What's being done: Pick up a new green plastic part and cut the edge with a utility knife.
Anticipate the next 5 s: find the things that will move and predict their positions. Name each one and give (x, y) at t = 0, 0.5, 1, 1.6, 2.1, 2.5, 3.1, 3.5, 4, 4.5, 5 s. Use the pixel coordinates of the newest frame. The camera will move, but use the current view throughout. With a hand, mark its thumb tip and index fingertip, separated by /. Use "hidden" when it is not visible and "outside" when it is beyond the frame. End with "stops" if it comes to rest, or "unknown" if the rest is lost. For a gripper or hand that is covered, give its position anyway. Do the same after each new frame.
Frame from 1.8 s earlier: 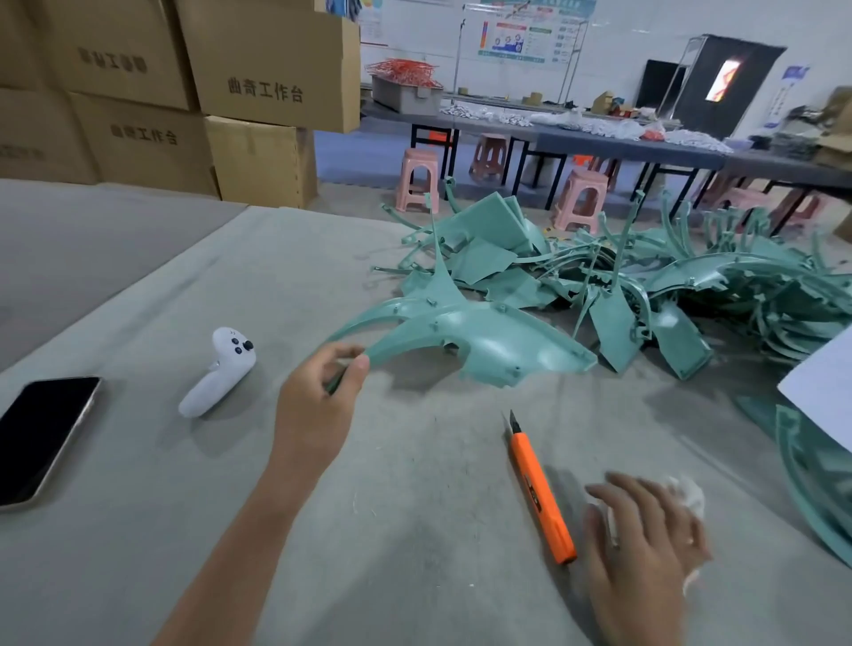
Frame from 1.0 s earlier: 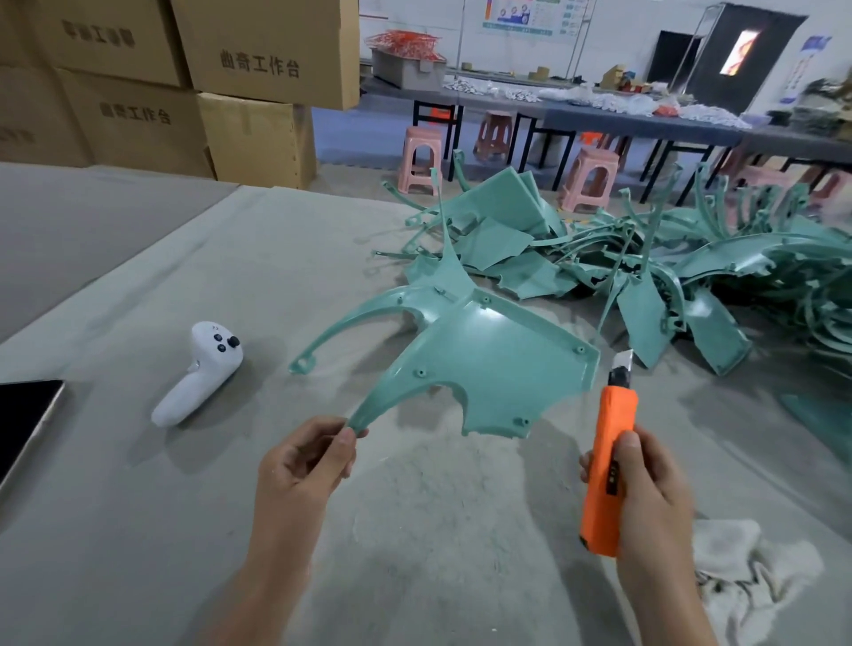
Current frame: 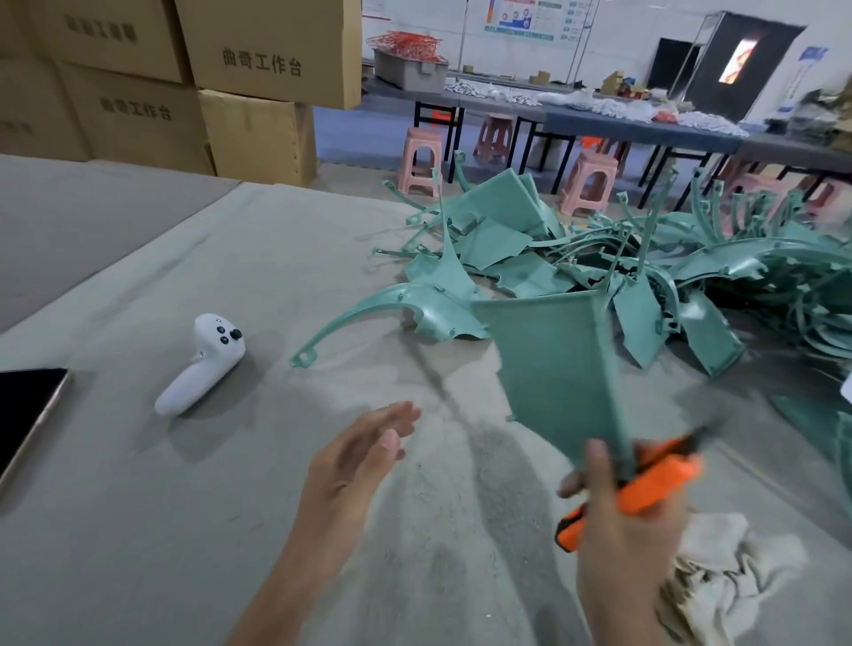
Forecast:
green plastic part: (562, 366) (376, 438) (406, 410) (393, 413) (397, 405) (411, 429) (398, 442) (394, 446) (411, 453) stops
orange utility knife: (639, 490) (469, 484) (496, 469) (525, 464) (539, 466) (492, 485) (461, 492) (463, 499) (489, 476) (483, 484) (506, 462)
left hand: (400, 436)/(414, 407) (355, 428)/(362, 423) (385, 433)/(383, 450) (366, 412)/(353, 452) (377, 422)/(361, 453) (401, 446)/(406, 410) (395, 449)/(406, 424) (388, 457)/(401, 454) (407, 461)/(414, 424) (399, 464)/(412, 431) (401, 472)/(404, 432)
right hand: (594, 444)/(616, 440) (432, 495)/(446, 486) (469, 472)/(478, 425) (494, 468)/(511, 474) (524, 467)/(531, 472) (469, 491)/(478, 469) (435, 497)/(443, 465) (437, 500)/(444, 472) (460, 476)/(468, 457) (457, 486)/(460, 477) (478, 461)/(483, 456)

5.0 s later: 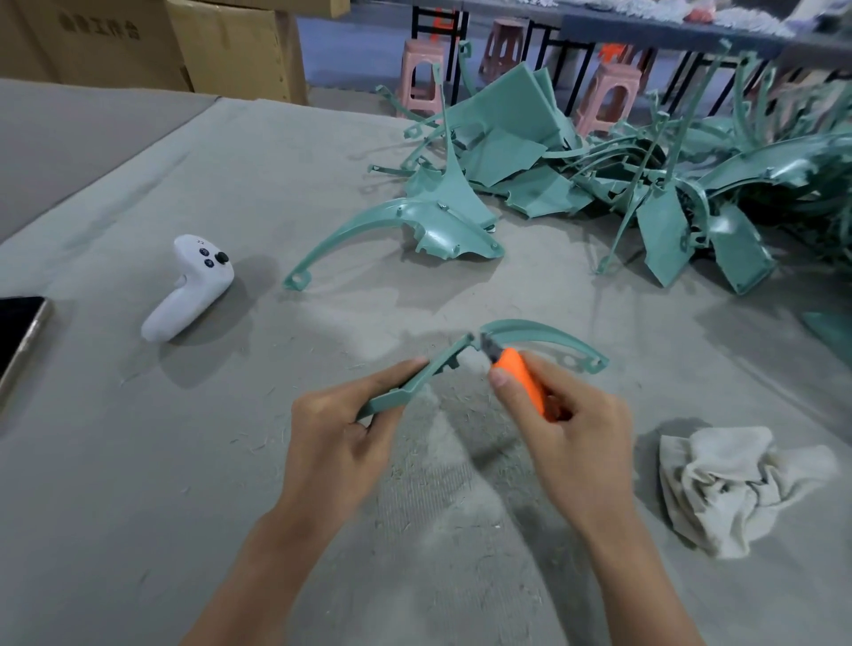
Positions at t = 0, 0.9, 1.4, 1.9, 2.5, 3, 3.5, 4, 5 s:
green plastic part: (418, 381) (419, 373) (412, 372) (419, 380) (413, 362) (413, 361) (418, 366) stops
orange utility knife: (519, 378) (530, 375) (548, 360) (527, 372) (514, 387) (508, 393) (516, 393) (521, 382) (511, 376)
left hand: (406, 392)/(407, 349) (399, 397)/(408, 351) (394, 394)/(406, 353) (396, 392)/(411, 355) (364, 376)/(404, 349) (363, 373)/(401, 340) (366, 377)/(403, 343) (358, 377)/(404, 344) (378, 377)/(401, 340)
right hand: (489, 376)/(494, 373) (504, 365)/(515, 370) (527, 350)/(528, 348) (503, 367)/(513, 379) (488, 387)/(494, 371) (479, 396)/(485, 374) (489, 395)/(493, 371) (494, 382)/(507, 368) (485, 373)/(498, 363)

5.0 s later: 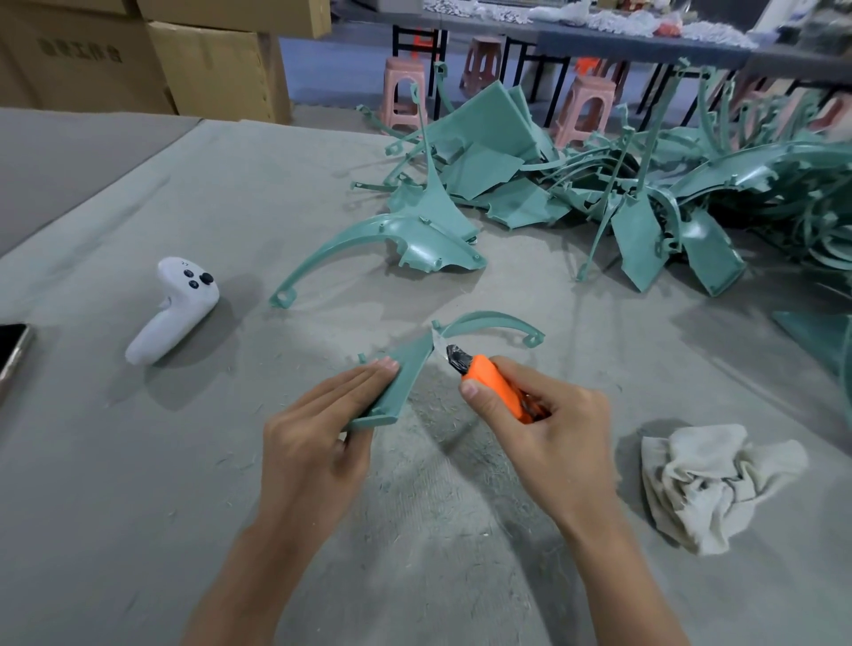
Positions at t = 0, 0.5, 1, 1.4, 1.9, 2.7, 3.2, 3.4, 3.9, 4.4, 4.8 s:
green plastic part: (402, 377) (403, 370) (432, 394) (403, 372) (394, 376) (404, 372) (410, 378) (406, 383) (415, 385) (391, 400) (413, 415)
orange utility knife: (491, 385) (573, 349) (574, 388) (710, 403) (481, 385) (512, 384) (533, 378) (505, 403) (567, 362) (588, 342) (554, 381)
left hand: (362, 391)/(384, 355) (385, 383)/(378, 404) (409, 407)/(422, 387) (384, 384)/(385, 383) (386, 382)/(387, 355) (362, 394)/(388, 356) (345, 398)/(396, 365) (346, 400)/(395, 368) (349, 407)/(399, 367) (366, 372)/(376, 369) (395, 387)/(400, 390)
right hand: (465, 384)/(479, 373) (560, 335)/(552, 336) (524, 355)/(513, 365) (721, 335)/(698, 365) (459, 380)/(466, 398) (487, 373)/(492, 395) (510, 364)/(508, 393) (479, 396)/(484, 415) (549, 344)/(548, 353) (594, 338)/(553, 346) (498, 364)/(520, 329)

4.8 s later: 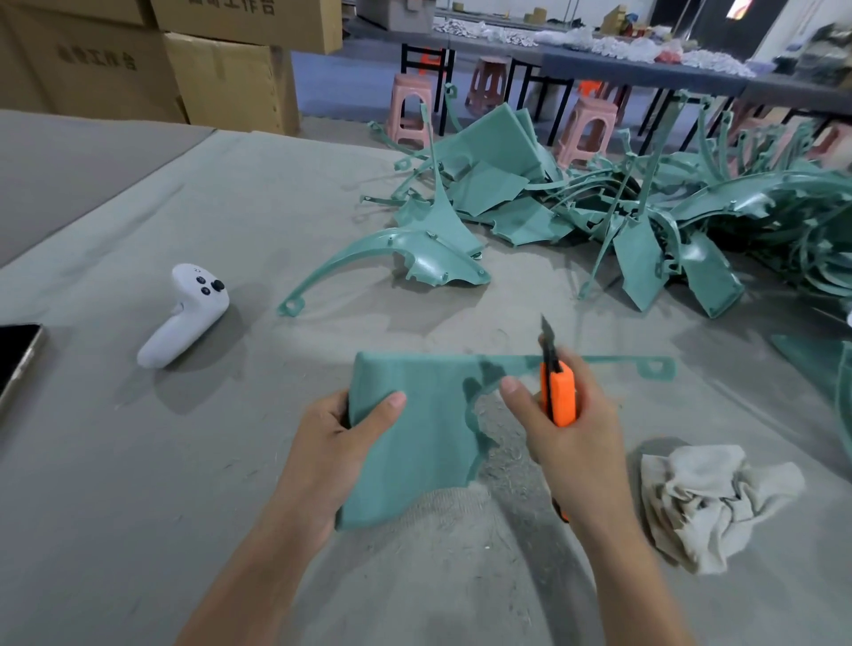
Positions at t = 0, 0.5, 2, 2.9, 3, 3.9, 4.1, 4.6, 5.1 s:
green plastic part: (419, 426) (403, 451) (422, 398) (388, 424) (392, 426) (393, 428) (402, 429) (398, 435) (424, 535)
orange utility knife: (558, 397) (461, 418) (557, 376) (539, 380) (527, 386) (541, 367) (489, 415) (553, 394) (507, 439)
left hand: (403, 398)/(406, 402) (423, 409)/(426, 404) (403, 421)/(402, 373) (362, 384)/(371, 389) (368, 387)/(375, 392) (368, 387)/(376, 393) (379, 390)/(385, 392) (377, 406)/(372, 383) (411, 421)/(421, 419)
right hand: (504, 379)/(525, 345) (423, 428)/(415, 359) (549, 366)/(554, 391) (521, 381)/(520, 375) (509, 390)/(508, 365) (545, 357)/(525, 382) (478, 406)/(465, 410) (513, 387)/(505, 383) (460, 454)/(492, 479)

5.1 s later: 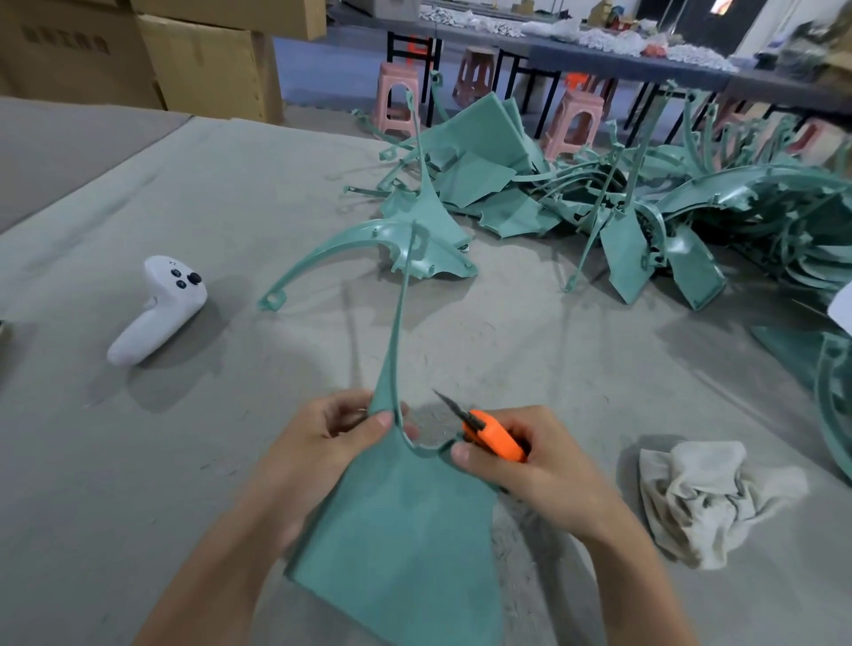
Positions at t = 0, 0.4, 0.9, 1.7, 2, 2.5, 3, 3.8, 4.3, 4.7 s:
green plastic part: (410, 533) (417, 561) (408, 555) (406, 552) (410, 549) (409, 557) (407, 567) (401, 582) (419, 577) (400, 585)
orange utility knife: (494, 434) (486, 389) (549, 385) (498, 404) (474, 437) (487, 441) (494, 424) (554, 376) (559, 375) (613, 376)
left hand: (397, 417)/(407, 414) (435, 446)/(449, 444) (423, 444)/(438, 443) (404, 415)/(426, 428) (404, 427)/(425, 440) (401, 456)/(429, 449) (406, 465)/(428, 458) (412, 476)/(435, 479) (422, 477)/(436, 473) (429, 473)/(437, 473)
right hand: (447, 450)/(479, 475) (437, 386)/(481, 427) (512, 377)/(502, 402) (504, 393)/(479, 429) (457, 430)/(451, 444) (458, 435)/(454, 423) (463, 422)/(464, 411) (516, 359)/(528, 351) (499, 377)/(518, 361) (547, 350)/(570, 356)

